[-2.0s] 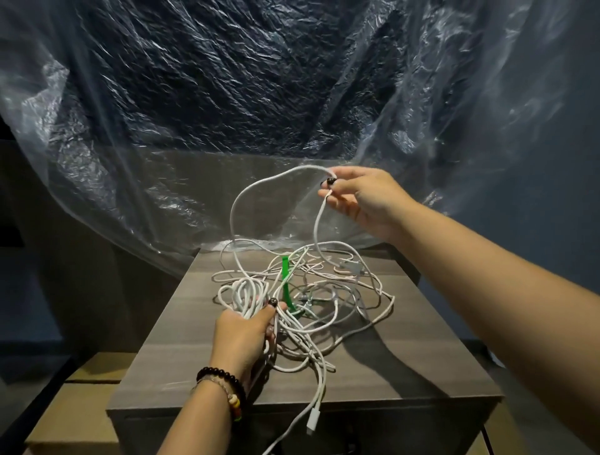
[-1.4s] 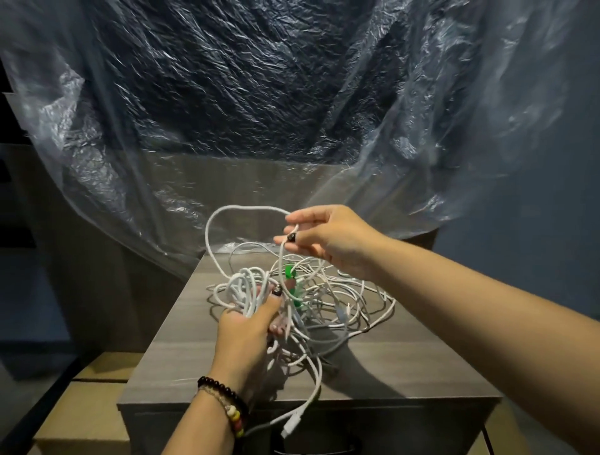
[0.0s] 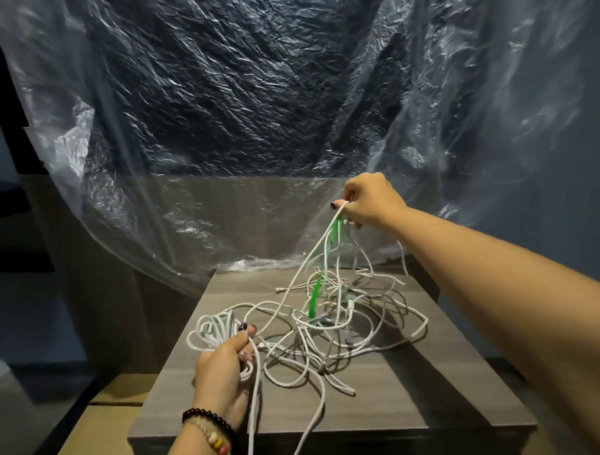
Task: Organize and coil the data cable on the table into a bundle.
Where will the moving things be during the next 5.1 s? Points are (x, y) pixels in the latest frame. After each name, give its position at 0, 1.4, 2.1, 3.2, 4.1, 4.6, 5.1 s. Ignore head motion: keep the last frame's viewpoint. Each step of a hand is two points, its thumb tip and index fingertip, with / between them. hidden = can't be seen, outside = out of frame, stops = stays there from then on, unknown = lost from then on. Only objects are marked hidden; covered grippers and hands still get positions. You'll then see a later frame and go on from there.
partly coiled white data cable: (221, 334) (216, 331) (231, 312) (224, 329) (224, 331) (254, 314) (264, 320)
tangle of white cables: (347, 310) (344, 290) (343, 316) (358, 275) (346, 274) (326, 314) (341, 328)
green cable tie strap: (317, 291) (317, 255) (316, 308) (347, 244) (237, 326) stops
left hand: (249, 335)/(258, 330) (245, 335)/(255, 331) (259, 313)/(270, 311) (253, 332)/(263, 337) (258, 333)/(262, 343) (285, 319)/(284, 303) (292, 324)/(294, 333)
right hand: (332, 205)/(350, 211) (319, 52)/(340, 89) (295, 261)/(294, 260) (329, 166)/(347, 179) (328, 150)/(333, 186) (277, 219)/(285, 237) (282, 261)/(274, 265)

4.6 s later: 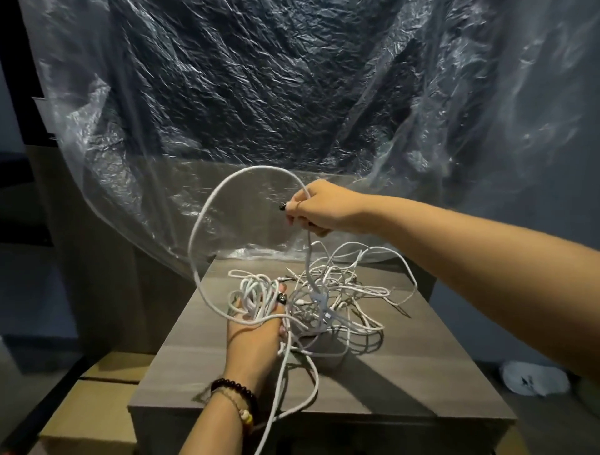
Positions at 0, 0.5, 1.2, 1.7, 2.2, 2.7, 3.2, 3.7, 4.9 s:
partly coiled white data cable: (257, 297) (266, 304) (279, 304) (268, 309) (257, 311) (247, 296) (238, 295) (232, 298) (223, 303)
tangle of white cables: (337, 296) (352, 309) (351, 310) (351, 310) (351, 310) (351, 310) (332, 322) (337, 323) (327, 295)
left hand: (286, 305)/(286, 290) (292, 311)/(294, 319) (303, 311)/(295, 303) (291, 312)/(286, 318) (282, 314)/(275, 328) (278, 293)/(273, 311) (269, 292)/(269, 297) (264, 294)/(264, 298) (253, 299)/(252, 310)
right hand: (286, 208)/(293, 225) (287, 249)/(280, 253) (306, 285)/(304, 285) (338, 182)/(334, 184) (369, 53)/(370, 55) (270, 203)/(268, 206) (322, 300)/(314, 301) (317, 313)/(330, 324) (357, 218)/(360, 218)

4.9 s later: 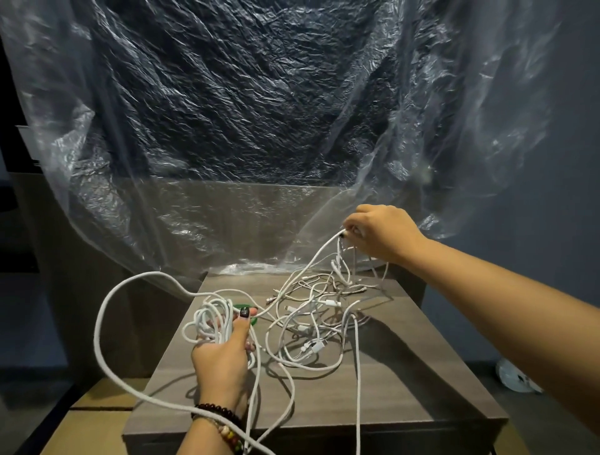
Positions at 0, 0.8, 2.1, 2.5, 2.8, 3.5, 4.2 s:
partly coiled white data cable: (216, 322) (194, 337) (255, 327) (234, 328) (229, 326) (216, 329) (208, 322)
tangle of white cables: (319, 308) (326, 309) (321, 317) (320, 318) (319, 309) (310, 316) (312, 320)
left hand: (246, 316)/(246, 327) (226, 327)/(224, 341) (289, 328)/(288, 336) (275, 324)/(277, 324) (265, 321)/(270, 323) (254, 318)/(256, 322) (248, 316)/(254, 316)
right hand: (344, 230)/(347, 229) (376, 242)/(363, 244) (311, 334)/(304, 334) (354, 278)/(354, 285) (361, 225)/(364, 229) (329, 245)/(331, 235) (350, 292)/(351, 294)

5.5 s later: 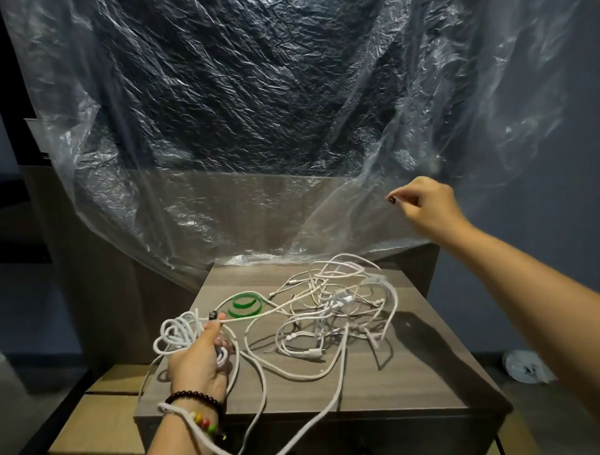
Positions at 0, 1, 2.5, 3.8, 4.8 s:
partly coiled white data cable: (186, 335) (218, 324) (211, 322) (266, 297) (253, 303)
left hand: (223, 315)/(224, 314) (252, 323)/(259, 321) (245, 324)/(251, 328) (291, 299)/(282, 303) (280, 305)/(283, 311)
right hand: (395, 201)/(387, 199) (328, 233)/(341, 252) (362, 63)/(356, 57) (281, 172)/(276, 207) (338, 132)/(324, 195)

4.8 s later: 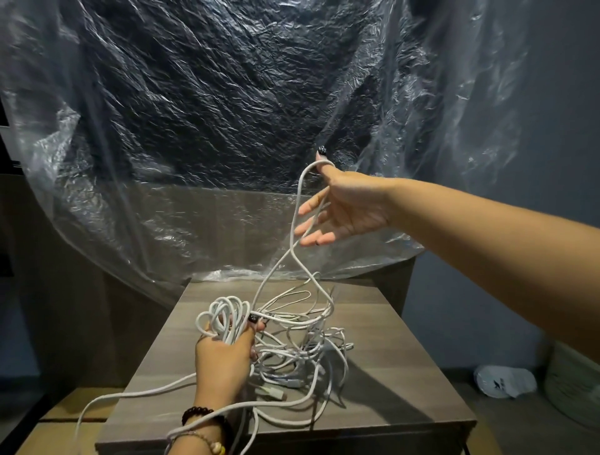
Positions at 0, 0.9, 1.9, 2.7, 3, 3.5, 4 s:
partly coiled white data cable: (228, 320) (228, 329) (232, 331) (236, 329) (233, 328) (213, 330) (210, 329)
left hand: (256, 322)/(259, 328) (263, 334)/(262, 340) (264, 334)/(268, 336) (263, 340)/(264, 341) (250, 343)/(250, 344) (226, 344)/(229, 346) (227, 344)/(228, 349)
right hand: (315, 157)/(301, 215) (282, 347)/(283, 328) (319, 213)/(310, 220) (308, 187)/(301, 195) (279, 163)/(278, 168) (237, 276)/(248, 236) (249, 445)/(246, 398)

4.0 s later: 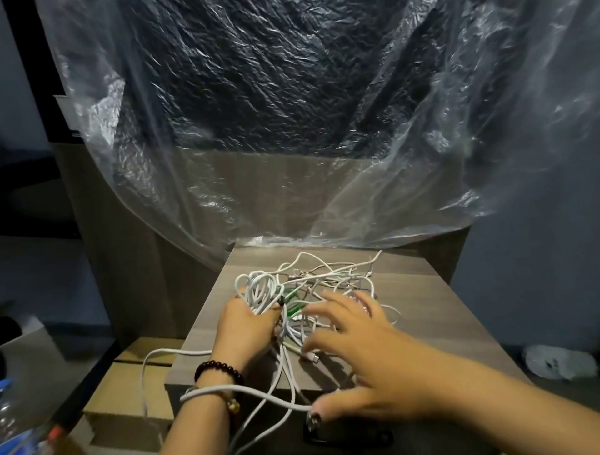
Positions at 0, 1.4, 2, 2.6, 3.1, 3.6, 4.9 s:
partly coiled white data cable: (260, 292) (258, 296) (245, 296) (257, 337) (208, 392) (260, 436) (168, 425)
tangle of white cables: (330, 291) (345, 288) (350, 273) (340, 284) stops
left hand: (276, 307)/(277, 312) (278, 303)/(293, 313) (273, 305)/(282, 312) (300, 347)/(304, 350) (260, 389)/(265, 383) (314, 435)/(323, 413) (198, 363)/(205, 402)
right hand: (309, 403)/(300, 358) (299, 334)/(300, 279) (307, 279)/(297, 254) (336, 361)/(321, 352) (354, 393)/(333, 384) outside/(319, 419) outside

